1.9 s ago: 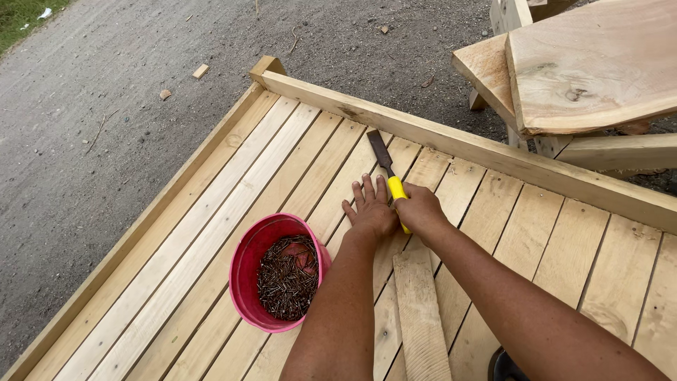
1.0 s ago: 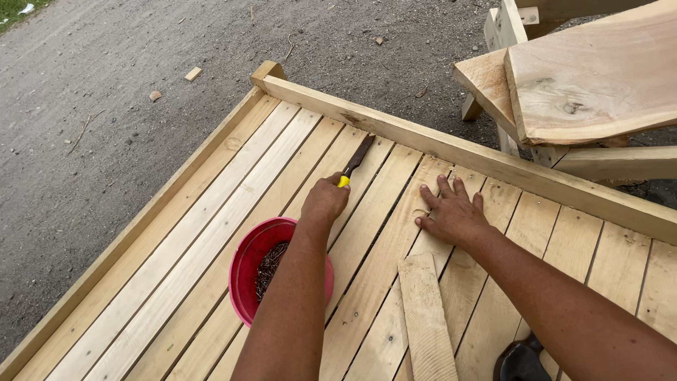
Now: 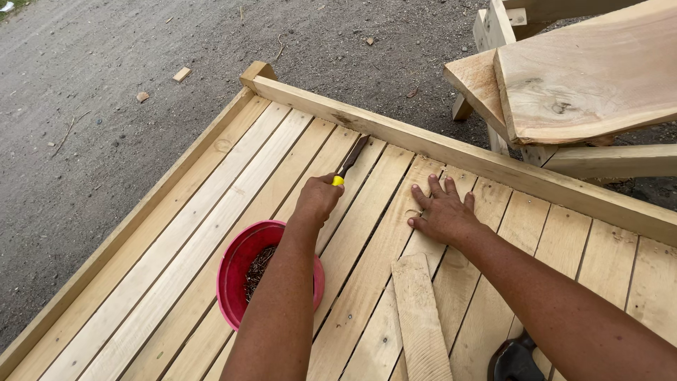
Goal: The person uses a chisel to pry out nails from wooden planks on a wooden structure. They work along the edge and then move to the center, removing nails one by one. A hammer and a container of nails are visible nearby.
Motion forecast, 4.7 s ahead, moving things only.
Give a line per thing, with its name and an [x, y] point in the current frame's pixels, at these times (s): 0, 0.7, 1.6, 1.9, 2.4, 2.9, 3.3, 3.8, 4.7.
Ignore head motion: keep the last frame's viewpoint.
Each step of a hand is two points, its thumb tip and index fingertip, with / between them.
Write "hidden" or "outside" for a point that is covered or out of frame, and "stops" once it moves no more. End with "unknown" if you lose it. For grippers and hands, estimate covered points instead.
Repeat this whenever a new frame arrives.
yellow-handled chisel: [338, 181] [332, 185] [384, 195] [435, 217] [447, 211] [506, 203] [640, 198] hidden hidden
left hand: [340, 190]/[335, 179] [336, 191]/[331, 178] [382, 209]/[379, 193] [439, 227]/[434, 222] [437, 222]/[431, 227] [496, 221]/[482, 205] [637, 223]/[621, 185] outside outside
right hand: [408, 222]/[414, 186] [406, 223]/[412, 188] [420, 238]/[407, 206] [431, 240]/[427, 242] [441, 217]/[430, 221] [499, 198]/[493, 205] [649, 201]/[639, 193] outside outside

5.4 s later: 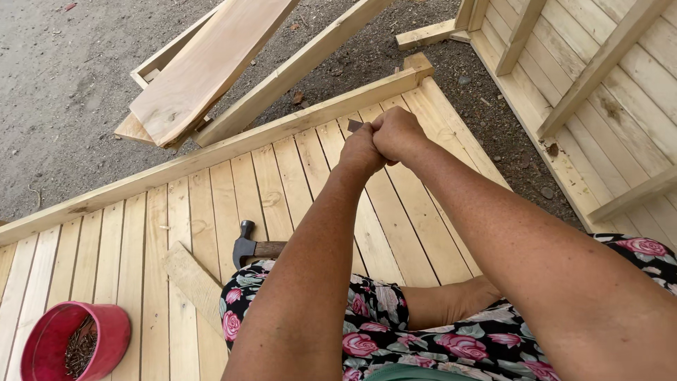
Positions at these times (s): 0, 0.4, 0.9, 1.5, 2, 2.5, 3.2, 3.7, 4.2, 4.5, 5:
yellow-handled chisel: [369, 130] [371, 161] [380, 190] [394, 231] [390, 231] [390, 237] [381, 228] [380, 218] [375, 209] [369, 202] [383, 182]
left hand: [396, 157]/[377, 132] [372, 172]/[367, 153] [378, 185]/[372, 182] [393, 223]/[380, 216] [390, 228]/[380, 219] [387, 229]/[378, 220] [382, 222]/[374, 215] [377, 214]/[371, 208] [374, 206]/[369, 200] [370, 199]/[364, 193] [353, 184]/[353, 179]
right hand: [372, 134]/[370, 136] [377, 162]/[376, 155] [384, 190]/[375, 193] [405, 230]/[395, 233] [401, 234]/[388, 241] [401, 237]/[392, 232] [393, 232]/[385, 228] [390, 222]/[383, 216] [385, 215]/[379, 209] [375, 205]/[369, 203] [390, 183]/[385, 179]

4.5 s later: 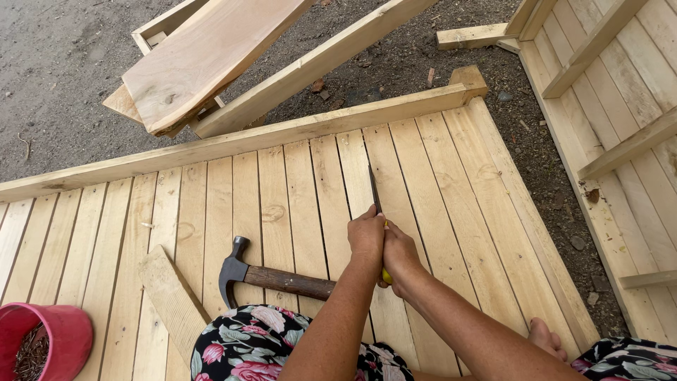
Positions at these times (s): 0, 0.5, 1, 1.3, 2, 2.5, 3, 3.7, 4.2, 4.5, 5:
yellow-handled chisel: [381, 221] [401, 205] [412, 206] [415, 207] [414, 206] [412, 213] [407, 246] [396, 255] [401, 253] stops
left hand: [381, 217]/[376, 208] [366, 197]/[366, 189] [380, 188]/[372, 165] [373, 181]/[375, 177] [359, 180]/[371, 169] [368, 213]/[379, 214] [372, 180]/[373, 171] [374, 217]/[376, 214] [363, 219]/[368, 208] [364, 216]/[369, 211] [361, 210]/[359, 214]
right hand: [388, 229]/[381, 223] [409, 210]/[403, 201] [418, 209]/[415, 199] [417, 210]/[413, 198] [418, 208]/[415, 198] [413, 218]/[409, 212] [408, 249]/[409, 237] [395, 259]/[393, 240] [405, 256]/[402, 238] stops

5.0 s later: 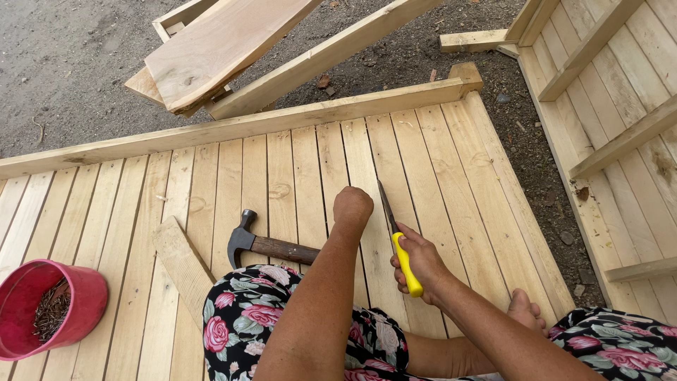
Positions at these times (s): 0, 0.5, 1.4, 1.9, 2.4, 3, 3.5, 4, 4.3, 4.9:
yellow-handled chisel: [398, 237] [401, 236] [396, 199] [388, 226] [398, 250] [410, 238] [409, 233] [393, 213] [397, 248] [409, 233]
left hand: [361, 199]/[359, 203] [363, 197]/[362, 203] [367, 196]/[368, 201] [377, 224]/[383, 205] [379, 218]/[372, 206] [399, 216]/[387, 207] [395, 208]/[385, 202] [383, 195]/[388, 202] [393, 218]/[386, 208] [397, 208]/[388, 197]
right hand: [404, 239]/[401, 226] [406, 235]/[400, 223] [396, 192]/[392, 202] [390, 211]/[384, 211] [398, 235]/[388, 228] [406, 222]/[395, 218] [401, 217]/[389, 221] [390, 194]/[383, 210] [390, 227]/[380, 230] [399, 214]/[387, 215]

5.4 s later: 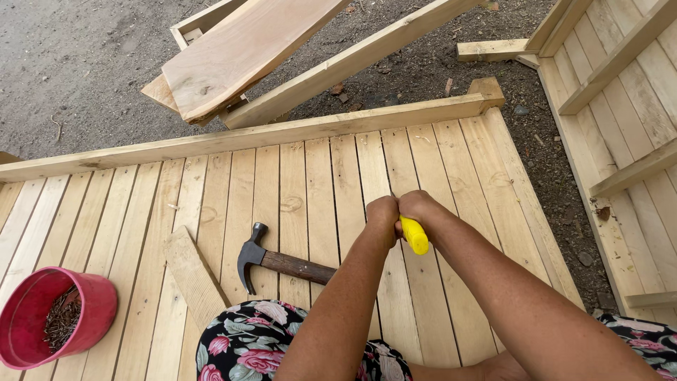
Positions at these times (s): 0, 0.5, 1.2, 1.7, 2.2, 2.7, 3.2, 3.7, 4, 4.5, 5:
yellow-handled chisel: [404, 221] [406, 265] [419, 247] [406, 212] [410, 249] [416, 242] [402, 217] [408, 244] [413, 240] [398, 222] [401, 248]
left hand: [398, 202]/[402, 208] [403, 230]/[398, 215] [406, 217]/[397, 207] [399, 195]/[400, 200] [403, 215]/[397, 203] [403, 212]/[395, 203] [393, 194]/[397, 203] [400, 213]/[394, 201] [401, 209]/[393, 198] [392, 191]/[395, 203] [397, 213]/[393, 203]
right hand: [404, 205]/[397, 218] [403, 241]/[389, 238] [410, 226]/[398, 226] [405, 199]/[396, 212] [404, 223]/[391, 225] [408, 223]/[400, 219] [400, 198]/[393, 210] [403, 220]/[393, 217] [405, 218]/[396, 216] [394, 197]/[388, 208] [397, 222]/[389, 217]

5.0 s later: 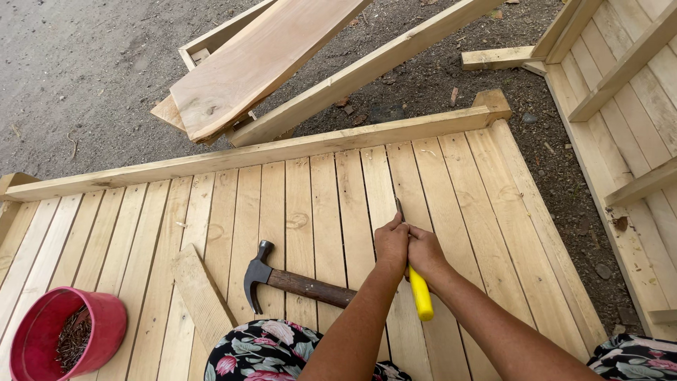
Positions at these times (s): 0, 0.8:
yellow-handled chisel: [409, 261] [404, 234]
left hand: [404, 226]/[400, 215] [398, 204]/[397, 197]
right hand: [404, 236]/[396, 230] [400, 209]/[392, 218]

